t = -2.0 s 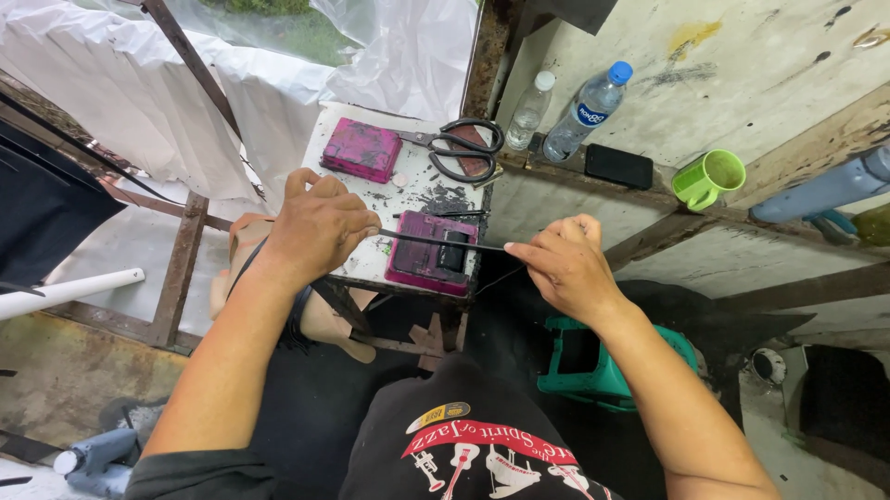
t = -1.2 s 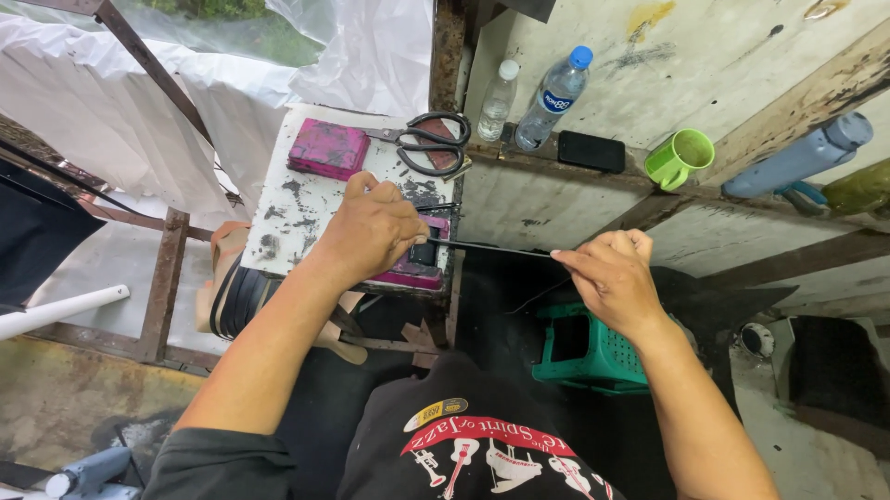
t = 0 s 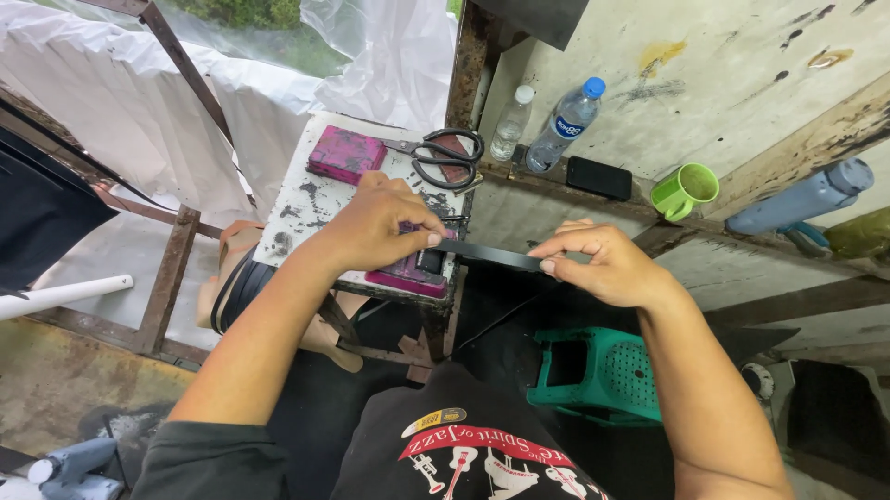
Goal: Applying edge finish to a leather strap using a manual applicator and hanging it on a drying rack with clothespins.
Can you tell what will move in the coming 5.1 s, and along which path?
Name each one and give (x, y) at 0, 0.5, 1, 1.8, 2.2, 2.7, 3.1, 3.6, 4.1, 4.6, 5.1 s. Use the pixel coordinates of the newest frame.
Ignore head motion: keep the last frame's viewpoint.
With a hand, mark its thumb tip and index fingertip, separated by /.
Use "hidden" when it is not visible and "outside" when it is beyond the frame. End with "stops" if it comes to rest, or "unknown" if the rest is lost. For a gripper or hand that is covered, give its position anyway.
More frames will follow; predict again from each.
black leather strap: (508, 258) (473, 247) (466, 250) (507, 259) (515, 262) (550, 269) (563, 254) (531, 232) (522, 230) (557, 226) (602, 246)
left hand: (440, 239)/(442, 239) (385, 231)/(385, 226) (381, 235)/(380, 229) (423, 243)/(421, 241) (431, 244)/(426, 243) (457, 253)/(457, 249) (460, 246)/(458, 241) (431, 234)/(430, 231) (426, 240)/(427, 234) (460, 245)/(466, 245) (490, 236)/(497, 237)
right hand: (543, 265)/(534, 261) (517, 256)/(508, 253) (510, 258)/(497, 254) (552, 270)/(546, 267) (565, 271)/(556, 270) (596, 269)/(590, 270) (606, 243)/(598, 242) (563, 230)/(554, 230) (550, 230)/(542, 228) (577, 237)/(568, 228) (610, 251)/(598, 237)

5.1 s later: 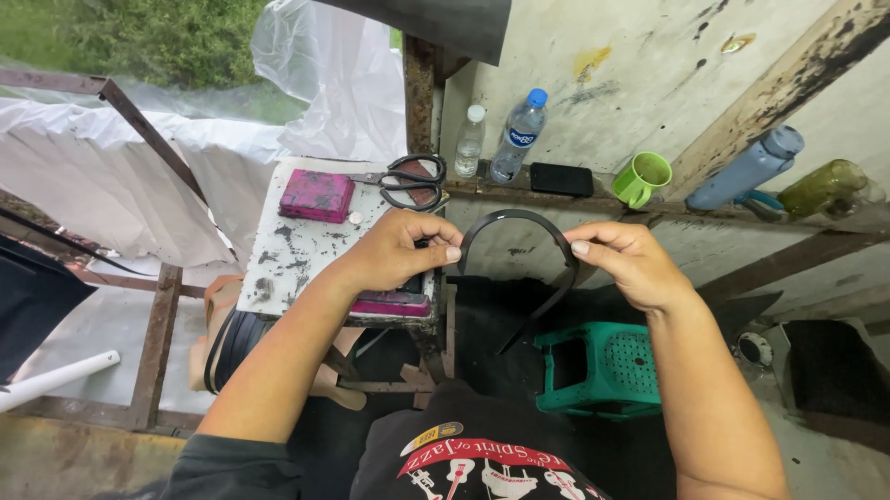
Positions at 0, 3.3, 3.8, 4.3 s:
black leather strap: (563, 244) outside outside outside
right hand: (574, 248)/(560, 237) outside outside outside

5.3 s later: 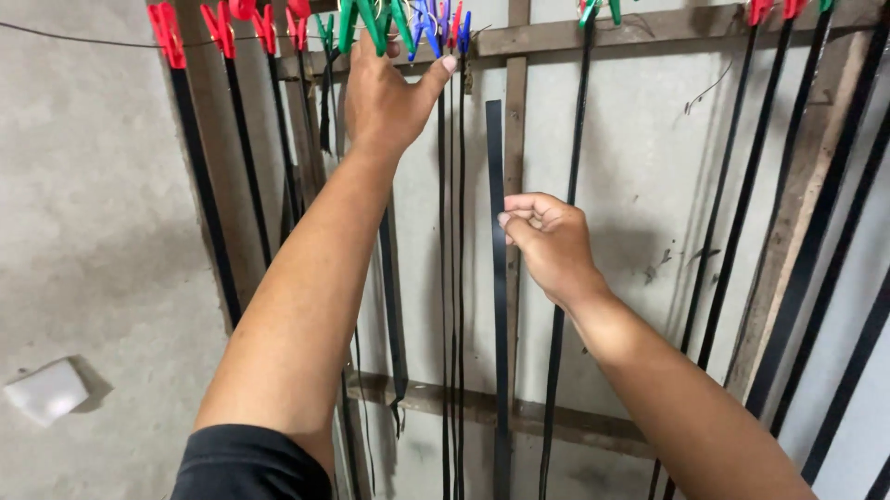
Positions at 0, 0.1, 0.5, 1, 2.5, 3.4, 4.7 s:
black leather strap: (501, 312) (503, 308) (500, 293) (506, 281) (493, 258) (484, 251) (442, 263)
left hand: (447, 60)/(390, 35) (451, 51)/(407, 44) (412, 60)/(394, 33) (409, 6)/(412, 6) (412, 24)/(420, 7) (411, 39)/(421, 5) outside/(367, 5)
right hand: (504, 217)/(502, 204) (506, 211)/(503, 200) (502, 199)/(500, 185) (510, 173)/(503, 157) (483, 168)/(471, 151) (481, 159)/(465, 141) (461, 208)/(438, 194)

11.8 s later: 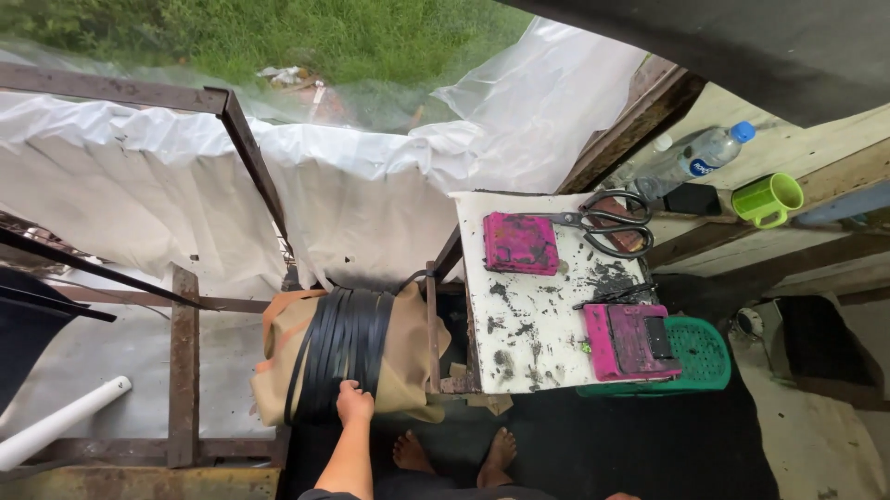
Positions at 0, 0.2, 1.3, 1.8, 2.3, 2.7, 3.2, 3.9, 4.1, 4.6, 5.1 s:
black leather strap: (350, 364) (378, 369) (436, 382) (501, 447) (481, 396) (443, 428) (555, 464) outside outside outside (641, 481)
left hand: (363, 394)/(357, 384) (384, 385)/(381, 378) (381, 360)/(396, 352) (395, 355)/(415, 336) (386, 380)/(410, 379) (89, 433)/(111, 438) (288, 450)/(248, 466) outside outside outside (623, 490)/(625, 469)

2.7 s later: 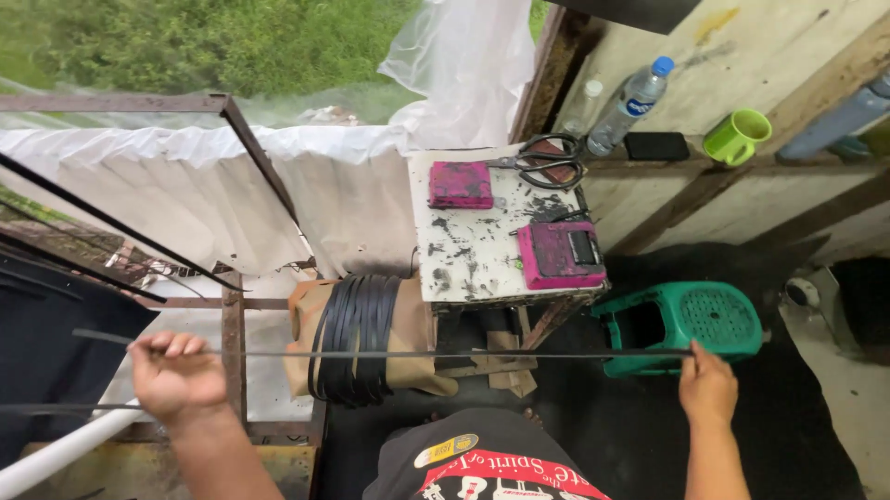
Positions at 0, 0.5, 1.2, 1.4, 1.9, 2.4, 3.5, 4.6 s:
black leather strap: (410, 354) (512, 384) (532, 373) (528, 378) (546, 396) (535, 349) (597, 267) (503, 244)
left hand: (131, 342)/(144, 343) (302, 400)/(271, 416) (531, 379)/(530, 375) (534, 382)/(532, 378) (554, 397)/(555, 389) (527, 364)/(526, 345) (610, 273)/(625, 256) (507, 242)/(506, 243)
right hand: (690, 358)/(693, 339) (659, 313)/(659, 303) (574, 334)/(564, 322) (610, 314)/(647, 306) (609, 297)/(627, 295) (633, 275)/(646, 271) (589, 237)/(588, 230) (587, 236)/(577, 231)

